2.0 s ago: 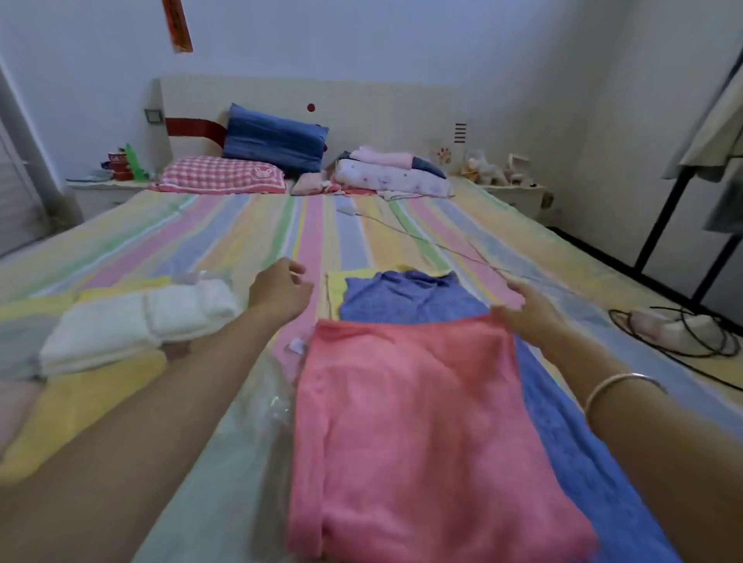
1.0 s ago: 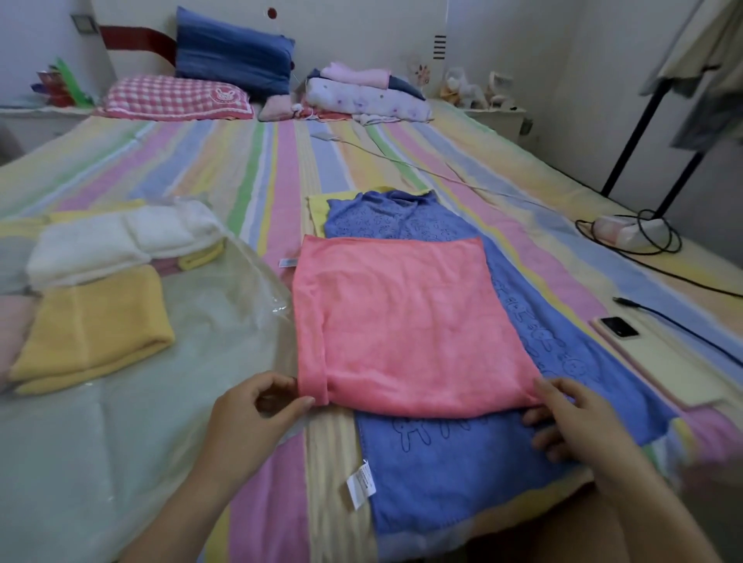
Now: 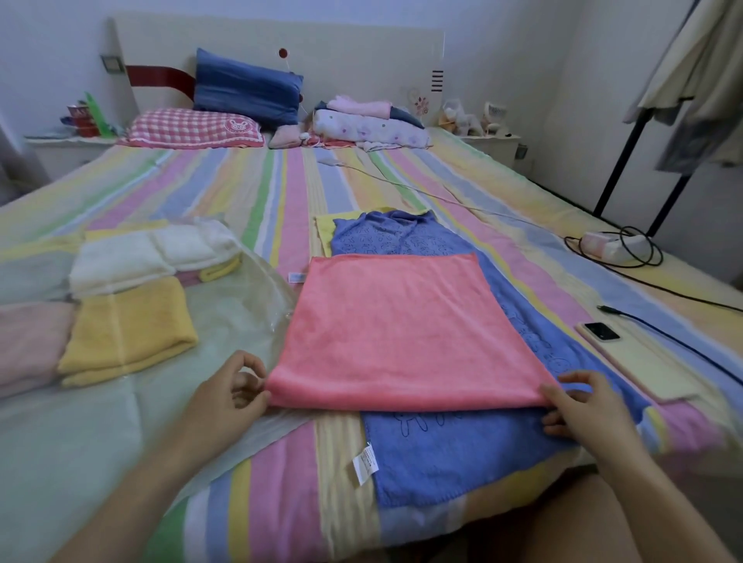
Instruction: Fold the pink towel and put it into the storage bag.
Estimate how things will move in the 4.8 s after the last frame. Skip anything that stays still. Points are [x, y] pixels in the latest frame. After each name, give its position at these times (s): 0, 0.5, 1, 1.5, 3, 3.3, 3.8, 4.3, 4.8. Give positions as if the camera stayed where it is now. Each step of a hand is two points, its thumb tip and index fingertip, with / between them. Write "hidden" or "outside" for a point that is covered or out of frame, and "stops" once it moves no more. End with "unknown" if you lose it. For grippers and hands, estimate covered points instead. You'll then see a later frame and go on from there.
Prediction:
pink towel: [404, 331] [404, 329] [404, 288] [400, 293] [443, 328] [443, 328] [442, 332] [407, 324] [389, 326]
left hand: [267, 396]/[265, 381] [281, 390]/[287, 379] [298, 248]/[300, 253] [320, 251]/[309, 261] [349, 310]/[325, 324] [348, 302]/[330, 320] [428, 297]/[423, 265] [406, 295]/[421, 289] [375, 308]/[361, 298]
right hand: [543, 386]/[557, 382] [542, 394]/[528, 376] [514, 259]/[509, 266] [476, 250]/[480, 262] [533, 325]/[558, 357] [539, 322]/[550, 351] [535, 330]/[545, 326] [429, 283]/[417, 256] [416, 309]/[400, 302]

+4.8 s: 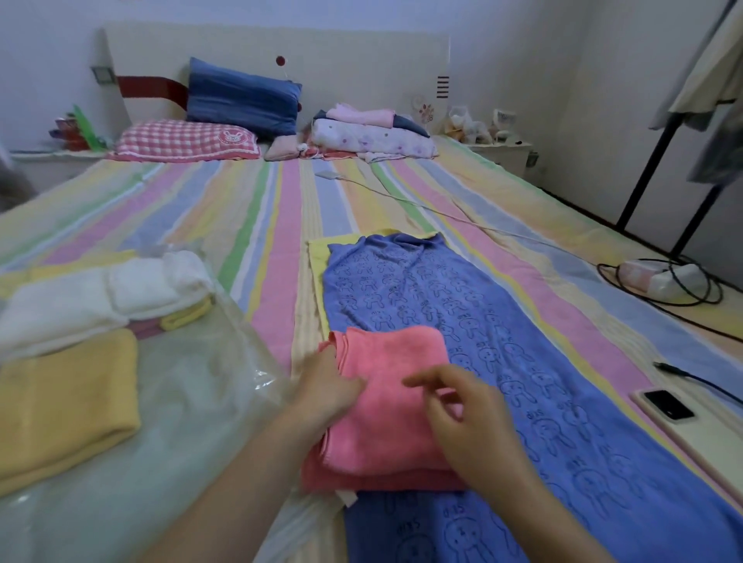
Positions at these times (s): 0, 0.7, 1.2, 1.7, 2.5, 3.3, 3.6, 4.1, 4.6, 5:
pink towel: [389, 409] [384, 410] [434, 424] [428, 419] [410, 393] outside [134, 506] outside outside outside
clear plastic storage bag: [93, 418] [93, 418] [93, 418] [93, 418] outside outside outside [42, 463] [80, 447] [87, 450]
left hand: [372, 378]/[355, 357] [375, 423]/[369, 390] [440, 469]/[455, 434] outside/[265, 513] outside/[186, 534] [70, 505]/[56, 518] outside outside outside outside
right hand: [425, 391]/[403, 387] [412, 416]/[455, 375] [460, 408]/[432, 387] [407, 462]/[408, 438] [417, 420]/[413, 392] outside [34, 477]/[48, 486] outside outside [2, 391]/[4, 384]

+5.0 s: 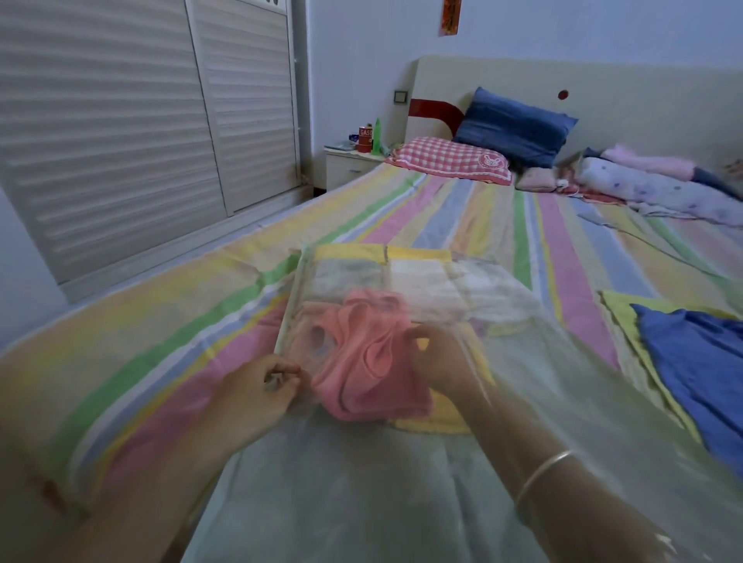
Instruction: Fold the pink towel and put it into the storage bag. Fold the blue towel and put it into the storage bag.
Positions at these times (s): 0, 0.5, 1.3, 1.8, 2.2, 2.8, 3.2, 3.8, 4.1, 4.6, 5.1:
pink towel: [366, 356] [355, 355] [345, 370] [352, 356] [348, 351] stops
blue towel with rabbit print: [702, 371] [702, 371] [702, 371] [702, 371] [702, 371] [702, 371] [702, 371] outside outside outside outside
clear plastic storage bag: [430, 412] [428, 404] [419, 398] [423, 414] [430, 452] [329, 350] stops
left hand: [299, 378]/[307, 371] [272, 369]/[273, 359] [273, 372]/[284, 363] [353, 372]/[358, 351] [601, 496]/[598, 429] outside outside outside outside outside [656, 421]/[666, 442]
right hand: [413, 342]/[405, 336] [319, 344]/[333, 305] [291, 369]/[301, 323] [343, 399]/[347, 352] outside/[491, 543] outside outside outside outside unknown

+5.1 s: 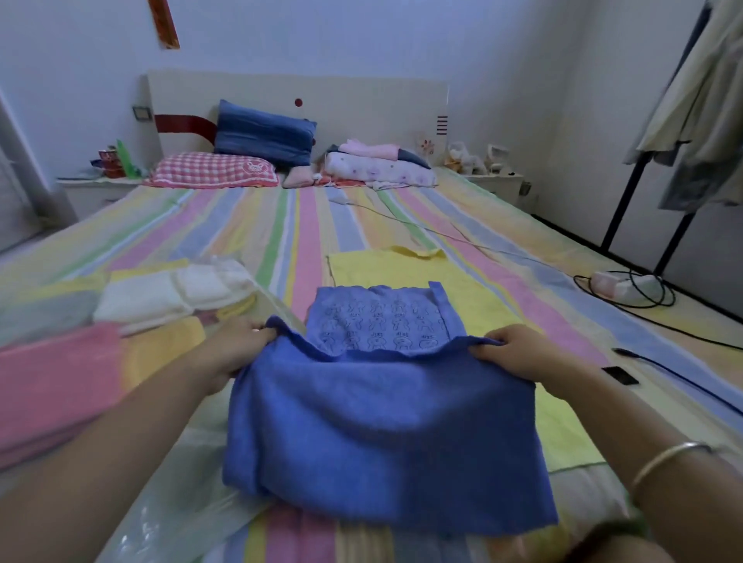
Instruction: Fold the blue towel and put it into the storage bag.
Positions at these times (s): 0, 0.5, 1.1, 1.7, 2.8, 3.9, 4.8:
blue towel with rabbit print: [389, 406] [372, 386] [388, 382] [389, 379] [385, 371] [384, 343] [384, 398]
left hand: [279, 332]/[288, 343] [298, 264]/[303, 279] [314, 298]/[310, 299] [328, 292]/[325, 294] [423, 351]/[420, 340] [280, 340]/[279, 347] [358, 376]/[353, 354]
right hand: [470, 346]/[480, 366] [430, 286]/[431, 295] [448, 292]/[472, 300] [448, 287]/[460, 299] [461, 315]/[470, 328] [488, 353]/[496, 371] [455, 396]/[439, 369]

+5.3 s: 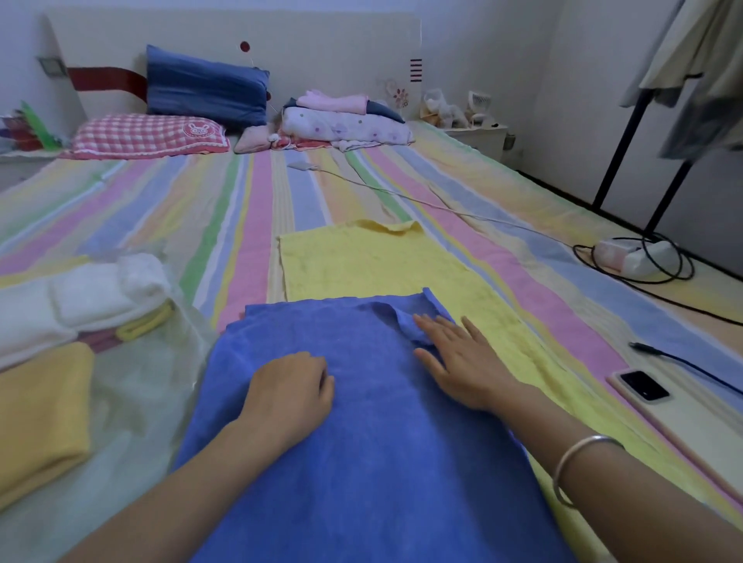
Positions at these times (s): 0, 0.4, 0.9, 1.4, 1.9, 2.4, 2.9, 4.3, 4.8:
blue towel with rabbit print: [354, 424] [357, 398] [354, 386] [364, 381] [360, 385] [362, 418] [354, 480] [369, 446] [371, 448]
left hand: [327, 366]/[313, 381] [296, 310]/[302, 311] [267, 321]/[257, 318] [271, 306]/[260, 305] [262, 298]/[257, 295] [222, 291]/[227, 287] [182, 526]/[195, 505] [232, 387]/[240, 386] [244, 412]/[194, 463]
right hand: [420, 344]/[421, 313] [408, 336]/[421, 312] [443, 291]/[455, 308] [441, 283]/[454, 292] [445, 295]/[452, 292] [522, 323]/[517, 326] [547, 514]/[535, 510] [493, 379]/[488, 356] [498, 409]/[540, 453]

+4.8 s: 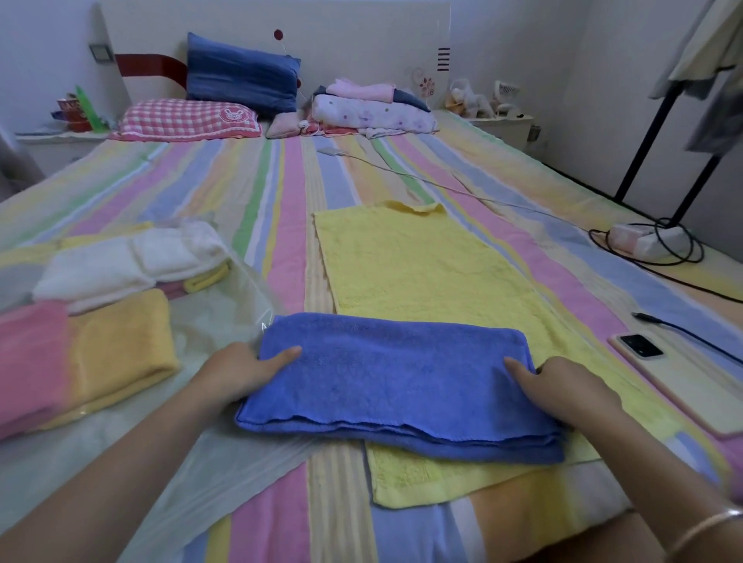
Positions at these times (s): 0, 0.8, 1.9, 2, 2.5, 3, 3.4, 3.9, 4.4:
blue towel with rabbit print: [401, 381] [430, 400] [430, 400] [429, 402] [413, 404] [410, 401] [351, 403] [351, 403] [337, 399]
left hand: [298, 346]/[260, 381] [284, 358]/[286, 357] [275, 324]/[260, 357] [272, 319]/[260, 329] [438, 434]/[422, 362] [445, 386]/[448, 360] [295, 333]/[315, 375] [296, 394]/[286, 383] [278, 422]/[264, 403]
right hand: [509, 357]/[544, 395] [385, 402]/[392, 363] [374, 423]/[376, 375] [380, 425]/[376, 371] [525, 377]/[544, 354] [494, 345]/[498, 345] [313, 385]/[319, 368] [372, 390]/[417, 361] [335, 376]/[334, 365]

